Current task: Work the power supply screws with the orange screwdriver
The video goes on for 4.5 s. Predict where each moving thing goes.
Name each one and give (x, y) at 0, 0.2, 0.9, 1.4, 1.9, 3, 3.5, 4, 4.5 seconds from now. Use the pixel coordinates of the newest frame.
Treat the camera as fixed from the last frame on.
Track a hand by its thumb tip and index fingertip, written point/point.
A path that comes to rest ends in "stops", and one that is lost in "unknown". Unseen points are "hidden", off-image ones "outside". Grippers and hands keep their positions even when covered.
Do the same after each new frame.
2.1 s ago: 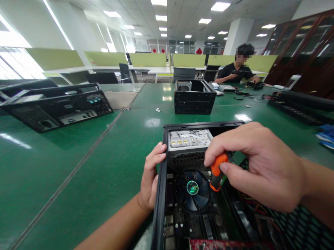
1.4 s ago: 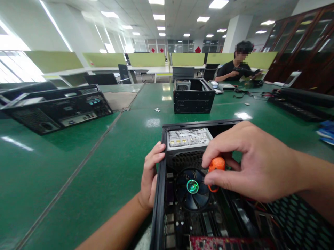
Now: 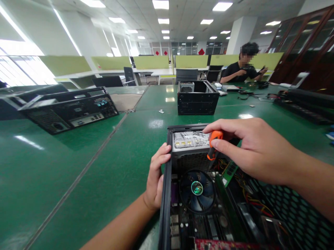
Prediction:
orange and black screwdriver: (213, 147) (213, 147) (212, 146) (198, 145) (187, 153) (181, 177) (179, 180) (181, 185) (191, 183)
right hand: (213, 138)/(199, 139) (211, 139)/(198, 140) (205, 142)/(202, 145) (201, 142)/(186, 134) (188, 149)/(172, 144) (179, 173)/(157, 164) (178, 176)/(157, 168) (170, 199)/(170, 190) (198, 179)/(181, 192)

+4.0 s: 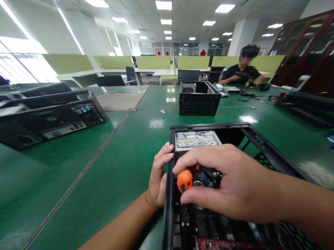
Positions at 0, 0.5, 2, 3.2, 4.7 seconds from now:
orange and black screwdriver: (185, 183) (195, 181) (218, 172) (214, 146) (192, 150)
left hand: (165, 179)/(168, 157) (169, 176)/(169, 158) (169, 172)/(168, 157) stops
right hand: (174, 196)/(174, 187) (202, 178)/(186, 189) (217, 171)/(199, 172) (212, 144)/(204, 146) (195, 150)/(181, 144)

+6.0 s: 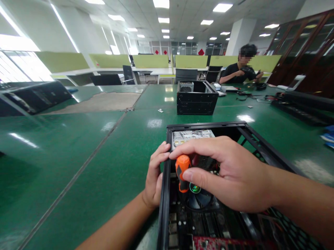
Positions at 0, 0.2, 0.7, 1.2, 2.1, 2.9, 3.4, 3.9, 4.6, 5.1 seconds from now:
orange and black screwdriver: (183, 174) (184, 176) (188, 182) (215, 169) (218, 173) (216, 162) (212, 144) (211, 145) (212, 146) (199, 139)
right hand: (185, 170)/(166, 179) (183, 170)/(164, 178) (178, 197)/(191, 185) (217, 168)/(206, 170) (222, 175)/(210, 176) (215, 157)/(199, 159) (213, 143)/(198, 142) (211, 144)/(201, 145) (209, 144)/(211, 144) (203, 137)/(186, 127)

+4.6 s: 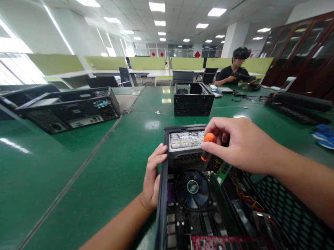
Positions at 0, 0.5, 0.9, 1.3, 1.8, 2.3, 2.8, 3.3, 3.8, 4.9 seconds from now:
orange and black screwdriver: (207, 147) (194, 141) (183, 151) (183, 152) (180, 154) (183, 160) (182, 178) (180, 181) (185, 178) (208, 174)
right hand: (205, 145)/(207, 145) (198, 139)/(182, 129) (189, 149)/(177, 145) (187, 151)/(177, 147) (184, 152)/(169, 157) (184, 156)/(165, 148) (185, 173)/(165, 182) (184, 175)/(168, 183) (190, 171)/(172, 179) (209, 172)/(197, 175)

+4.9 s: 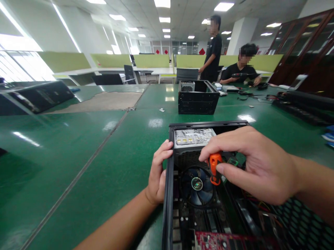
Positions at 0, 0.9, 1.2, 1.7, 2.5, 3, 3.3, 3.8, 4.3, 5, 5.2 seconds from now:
orange and black screwdriver: (215, 169) (217, 170) (217, 171) (219, 172) (215, 134) (213, 138) (212, 140) (212, 141) (209, 140) (196, 141) (190, 146)
right hand: (216, 167)/(203, 170) (219, 172)/(206, 174) (220, 171)/(207, 175) (209, 181)/(220, 177) (217, 129)/(202, 126) (213, 133)/(199, 135) (212, 134)/(198, 134) (205, 138)/(212, 142) (208, 137)/(204, 134) (201, 139)/(190, 133) (193, 145)/(181, 142)

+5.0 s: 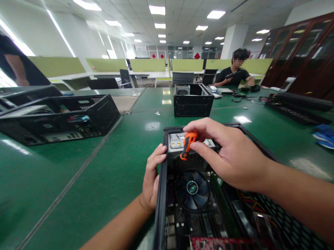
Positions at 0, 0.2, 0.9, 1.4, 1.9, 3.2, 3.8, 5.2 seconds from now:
orange and black screwdriver: (188, 146) (182, 151) (180, 152) (179, 152) (180, 169) (182, 182) (186, 179) (213, 174)
right hand: (193, 144)/(182, 138) (185, 150)/(174, 147) (184, 149)/(170, 145) (182, 148)/(165, 141) (185, 162)/(165, 166) (177, 186)/(170, 188) (178, 189)/(178, 183) (206, 170)/(204, 181)

